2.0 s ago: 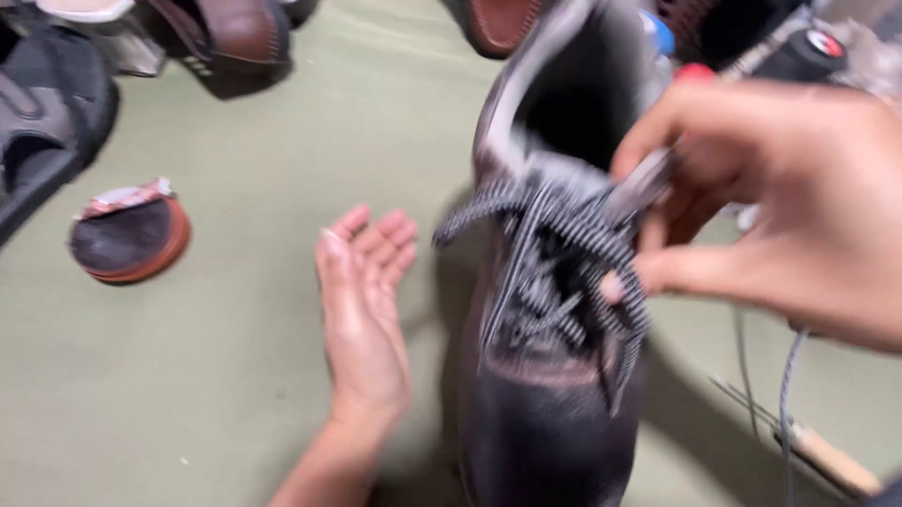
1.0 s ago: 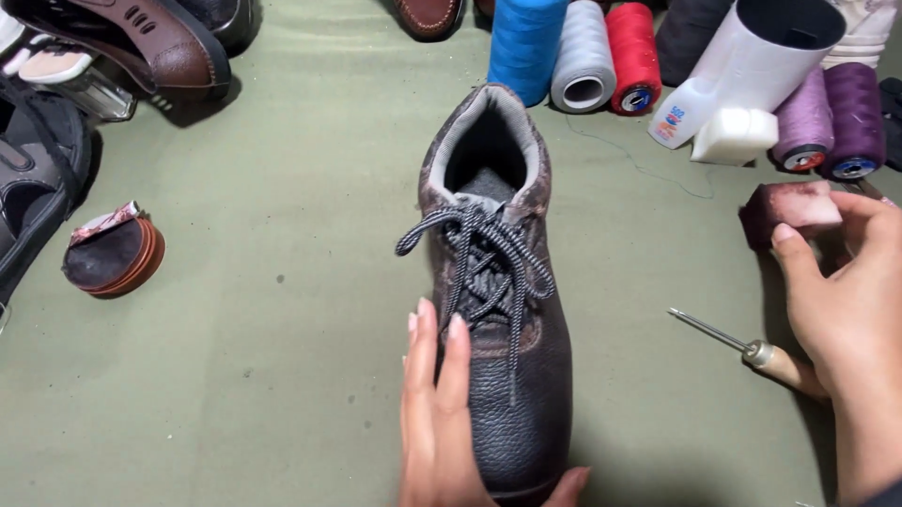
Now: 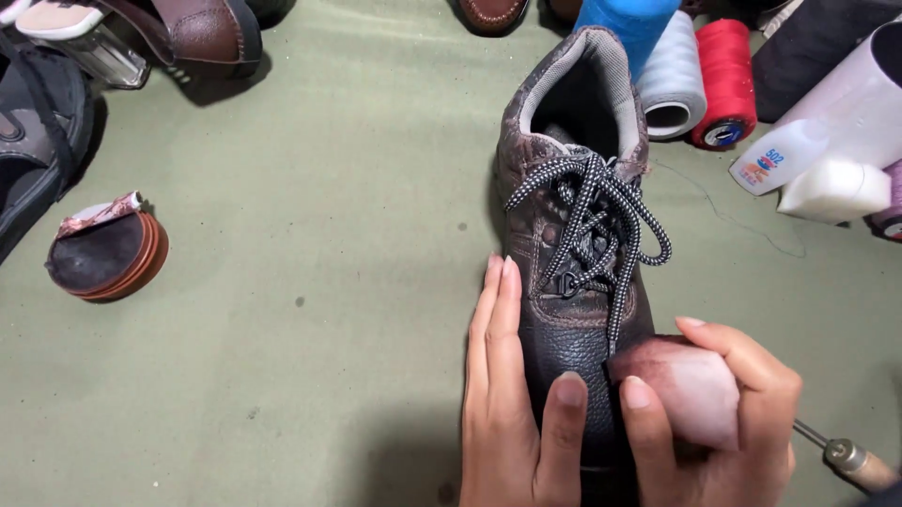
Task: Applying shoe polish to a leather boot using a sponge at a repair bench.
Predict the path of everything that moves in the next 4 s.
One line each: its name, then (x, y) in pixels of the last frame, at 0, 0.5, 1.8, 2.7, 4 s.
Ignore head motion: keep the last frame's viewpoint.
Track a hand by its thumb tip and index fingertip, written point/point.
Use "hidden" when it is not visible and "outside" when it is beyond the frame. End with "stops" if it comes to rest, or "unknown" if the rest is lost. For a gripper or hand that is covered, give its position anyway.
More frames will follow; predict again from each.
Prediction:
polish-stained sponge: (679, 390) (691, 376) (706, 338) (712, 332) (455, 344)
round shoe polish tin with peeled foil: (107, 252) (107, 252) (107, 252) (134, 236) (425, 307)
left hand: (564, 383)/(507, 264) (555, 383)/(512, 282) (224, 286)/outside (191, 242)/(30, 233) (444, 327)/(362, 251)
right hand: (638, 378)/(700, 329) (633, 371)/(675, 333) (681, 328)/(700, 322) (685, 318)/(693, 303) (450, 365)/(461, 297)

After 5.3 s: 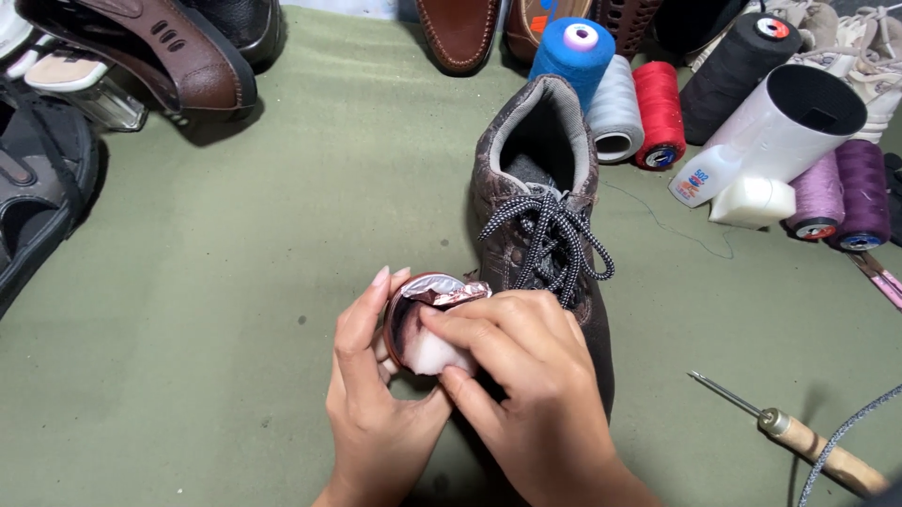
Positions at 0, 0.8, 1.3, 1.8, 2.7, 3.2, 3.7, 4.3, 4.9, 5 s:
polish-stained sponge: (434, 342) (435, 344) (431, 352) (807, 370) (625, 393) (653, 388) (596, 419) (580, 419) (638, 402) (645, 409)
round shoe polish tin with peeled foil: (430, 318) (435, 325) (434, 326) (195, 261) (180, 268) stops
left hand: (464, 346)/(379, 287) (461, 351)/(389, 293) (462, 355)/(381, 279) (263, 280)/(119, 232) (525, 307)/(499, 281) (520, 303)/(493, 240) stops
right hand: (444, 353)/(427, 314) (441, 356)/(427, 326) (440, 372)/(431, 342) (829, 397)/(860, 348) (601, 395)/(629, 346) (608, 378)/(639, 347) (552, 402)/(543, 396) (556, 391)/(548, 405) (603, 386)/(637, 368) (587, 388)/(613, 368)

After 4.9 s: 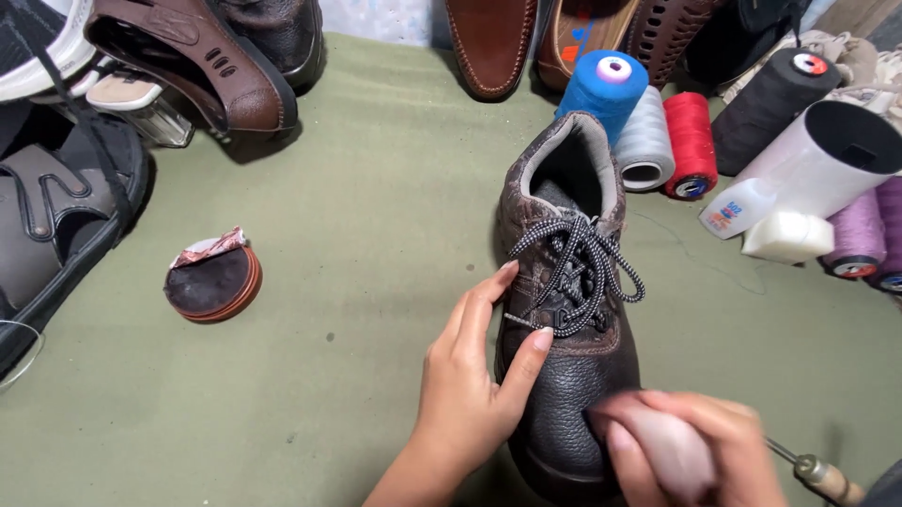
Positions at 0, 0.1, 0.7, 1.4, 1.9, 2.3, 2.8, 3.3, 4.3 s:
polish-stained sponge: (654, 439) (661, 448) (674, 388) (659, 370) (612, 439) (773, 446) (848, 363) (660, 443) (602, 443)
right hand: (618, 420)/(655, 405) (602, 421)/(630, 403) (655, 378)/(681, 366) (626, 369)/(664, 362) (587, 414)/(626, 395) (748, 434)/(772, 401) (816, 351)/(834, 329) (624, 415)/(641, 392) (557, 411)/(576, 402)

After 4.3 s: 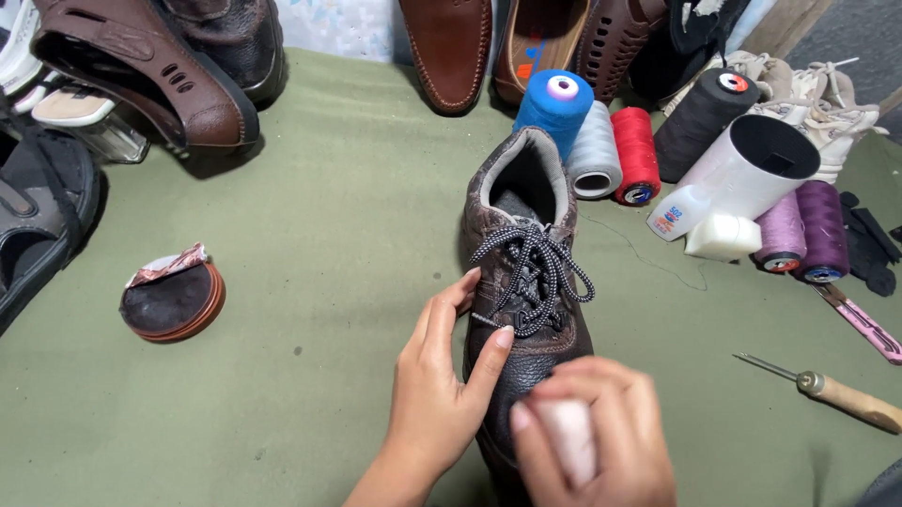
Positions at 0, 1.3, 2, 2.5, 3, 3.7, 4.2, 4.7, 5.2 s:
polish-stained sponge: (562, 434) (594, 418) (624, 445) (614, 331) (613, 361) (608, 410) (607, 433) (599, 380) (591, 385)
right hand: (520, 407)/(537, 397) (560, 414)/(601, 377) (585, 423)/(609, 407) (582, 321)/(604, 319) (577, 353)/(606, 334) (579, 399)/(591, 384) (580, 418)/(588, 407) (572, 348)/(584, 355) (568, 372)/(599, 349)

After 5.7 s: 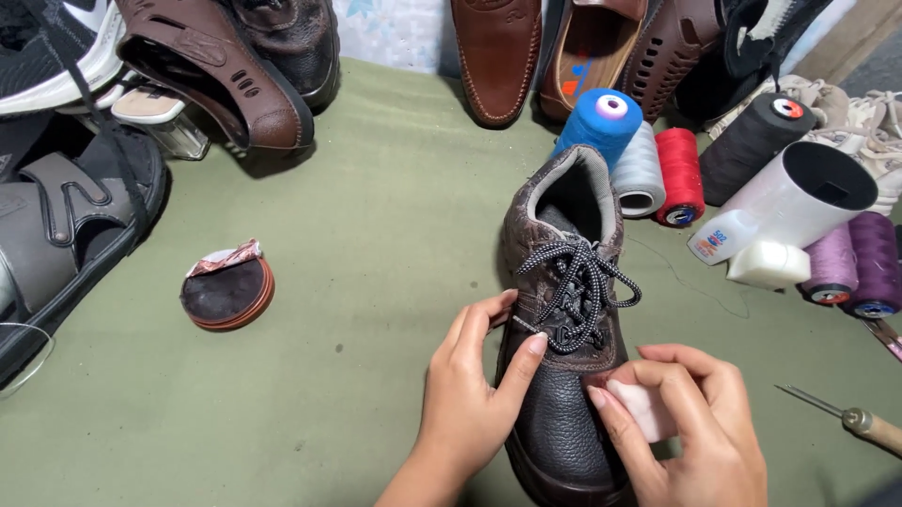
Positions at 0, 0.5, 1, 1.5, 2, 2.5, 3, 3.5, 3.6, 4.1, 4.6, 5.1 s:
dark leather lace-up boot: (567, 324) (567, 324) (567, 324) (567, 324) (567, 324) (567, 324) (567, 324) (564, 313) (565, 314) (530, 330) (528, 354) (571, 385)
polish-stained sponge: (634, 404) (612, 400) (668, 413) (624, 437) (600, 452) (619, 446) (680, 436) (694, 443) (693, 444) (695, 444) (691, 444) (704, 452)
left hand: (538, 341)/(516, 301) (535, 340)/(516, 300) (535, 340)/(516, 302) (535, 340)/(516, 302) (532, 338)/(519, 303) (468, 348)/(463, 313) (535, 374)/(492, 315) (629, 445)/(483, 327) (624, 446)/(482, 325) (546, 424)/(476, 340) (529, 476)/(467, 368) outside/(497, 409)
right hand: (601, 392)/(611, 379) (629, 411)/(643, 394) (670, 437)/(685, 406) (630, 443)/(651, 442) (605, 474)/(621, 473) (637, 472)/(643, 445) (678, 459)/(713, 434) (696, 459)/(734, 438) (697, 459)/(733, 437) (700, 464)/(730, 439) (699, 461)/(729, 438) (712, 476)/(767, 451)

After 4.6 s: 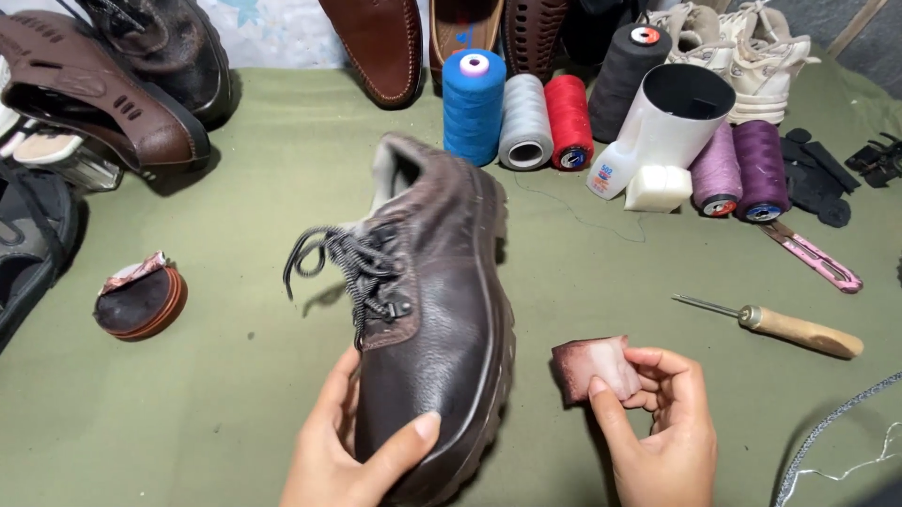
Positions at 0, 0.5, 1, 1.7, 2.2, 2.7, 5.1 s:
dark leather lace-up boot: (430, 313) (467, 333) (486, 301) (469, 273) stops
polish-stained sponge: (595, 369) (603, 373) (571, 374) (580, 378) (579, 379) (575, 408) (309, 491)
left hand: (427, 419)/(378, 336) (401, 453)/(402, 366) (416, 431)/(385, 317) (321, 353)/(264, 273) (181, 321)/(47, 283) unknown
right hand: (601, 382)/(628, 357) (610, 393)/(656, 361) (573, 392)/(597, 351) (583, 390)/(603, 352) (585, 388)/(605, 350) (587, 422)/(621, 367) outside

